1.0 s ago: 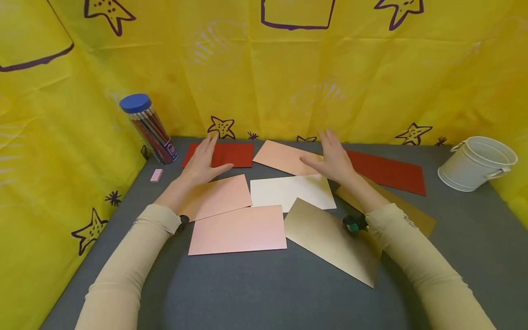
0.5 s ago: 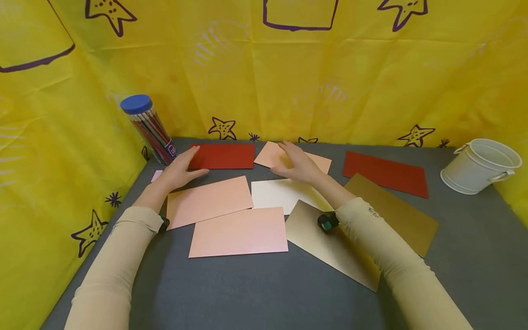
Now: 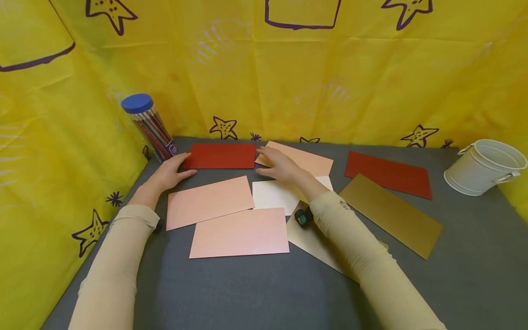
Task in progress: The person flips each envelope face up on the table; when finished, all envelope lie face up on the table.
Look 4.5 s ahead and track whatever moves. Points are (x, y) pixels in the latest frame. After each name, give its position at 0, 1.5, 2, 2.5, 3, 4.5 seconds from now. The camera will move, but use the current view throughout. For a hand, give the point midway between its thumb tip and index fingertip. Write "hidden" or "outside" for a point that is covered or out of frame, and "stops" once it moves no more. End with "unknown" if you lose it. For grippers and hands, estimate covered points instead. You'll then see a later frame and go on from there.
left hand: (189, 162) (189, 166) (181, 153) (173, 142) (174, 162) (179, 165)
right hand: (253, 160) (247, 163) (246, 154) (243, 149) (248, 165) (247, 168)

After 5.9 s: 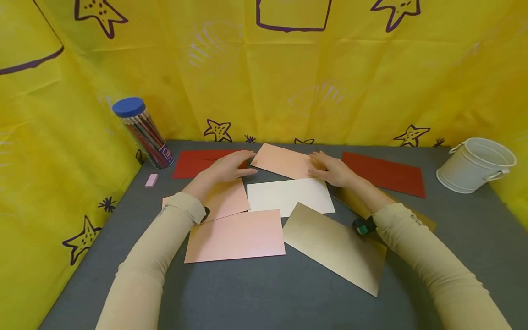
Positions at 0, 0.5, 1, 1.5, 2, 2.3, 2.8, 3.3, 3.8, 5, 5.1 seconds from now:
left hand: (253, 163) (261, 164) (263, 167) (264, 170) (265, 172) (266, 171) (264, 171) (263, 166) (258, 167) (254, 154) (253, 155)
right hand: (308, 163) (309, 169) (310, 174) (312, 180) (313, 188) (315, 195) (316, 180) (317, 177) (319, 177) (323, 159) (322, 160)

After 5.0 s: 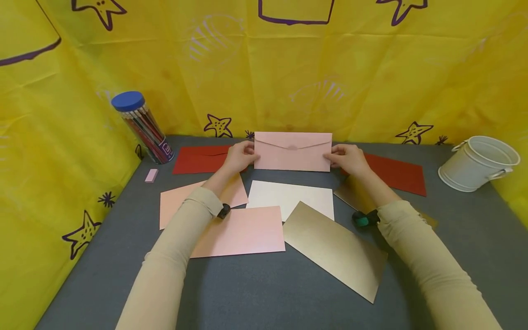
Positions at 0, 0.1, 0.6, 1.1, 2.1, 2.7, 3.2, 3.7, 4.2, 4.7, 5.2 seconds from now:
left hand: (254, 150) (254, 151) (254, 156) (253, 160) (241, 157) (248, 157) (263, 164) (266, 163) (309, 165) (340, 168) (347, 168)
right hand: (324, 156) (323, 157) (320, 165) (317, 167) (316, 167) (315, 166) (315, 166) (322, 156) (391, 167) (400, 179) (402, 180)

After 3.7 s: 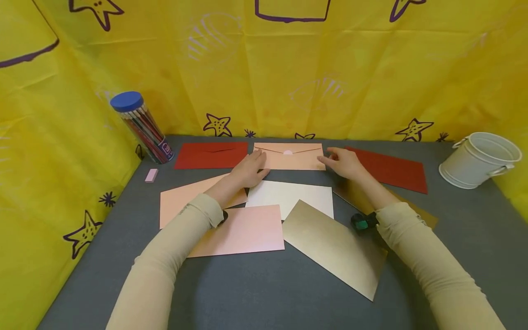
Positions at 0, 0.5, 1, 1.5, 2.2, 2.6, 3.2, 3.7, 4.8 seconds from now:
red envelope: (385, 169) (385, 169) (385, 169) (382, 166) (379, 158) (387, 163) (389, 162) (373, 158) (369, 160)
left hand: (266, 161) (309, 163) (340, 167) (347, 166) (348, 156) (350, 150) (340, 162) (332, 159) (336, 166)
right hand: (322, 155) (390, 165) (400, 176) (402, 178) (412, 169) (424, 163) (415, 179) (409, 164) (405, 163)

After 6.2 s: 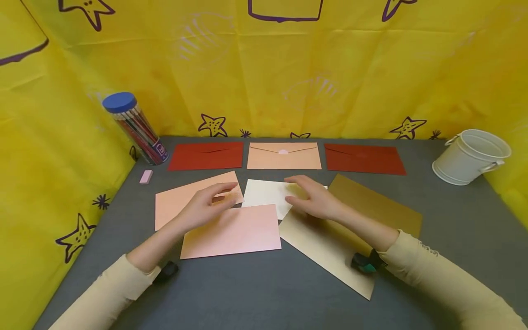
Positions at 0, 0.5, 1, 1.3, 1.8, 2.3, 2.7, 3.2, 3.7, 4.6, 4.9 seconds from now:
peach envelope: (196, 198) (196, 198) (196, 198) (197, 198) (197, 195) (191, 189) (191, 190) (189, 184) (192, 190) stops
left hand: (233, 193) (170, 209) (165, 211) (164, 213) (161, 215) (144, 196) (146, 199) (142, 190) (147, 196) (153, 196) (160, 192)
right hand: (283, 189) (244, 198) (233, 193) (232, 195) (230, 194) (227, 181) (233, 186) (228, 191) (229, 200) (230, 202) (238, 191)

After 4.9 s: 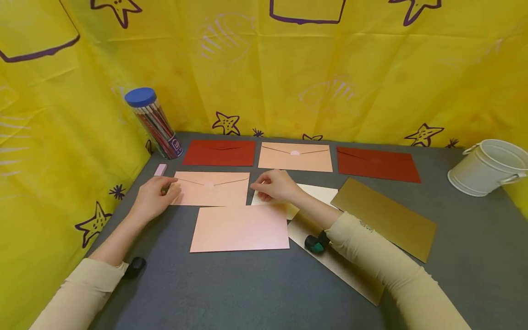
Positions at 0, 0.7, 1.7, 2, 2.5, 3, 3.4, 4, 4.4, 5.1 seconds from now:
white envelope: (295, 202) (295, 202) (295, 202) (295, 202) (296, 200) (298, 199) (299, 196) (301, 191) (301, 188) (296, 194)
pink envelope: (241, 228) (240, 228) (252, 258) stops
light gold envelope: (337, 252) (340, 248) (367, 279) (370, 283) stops
left hand: (175, 185) (263, 241) (278, 267) (270, 214) (265, 201) (266, 203) (265, 199) (264, 185) (259, 191) (254, 189)
right hand: (250, 189) (298, 214) (340, 245) (332, 217) (324, 209) (324, 211) (324, 210) (334, 197) (336, 203) (336, 209)

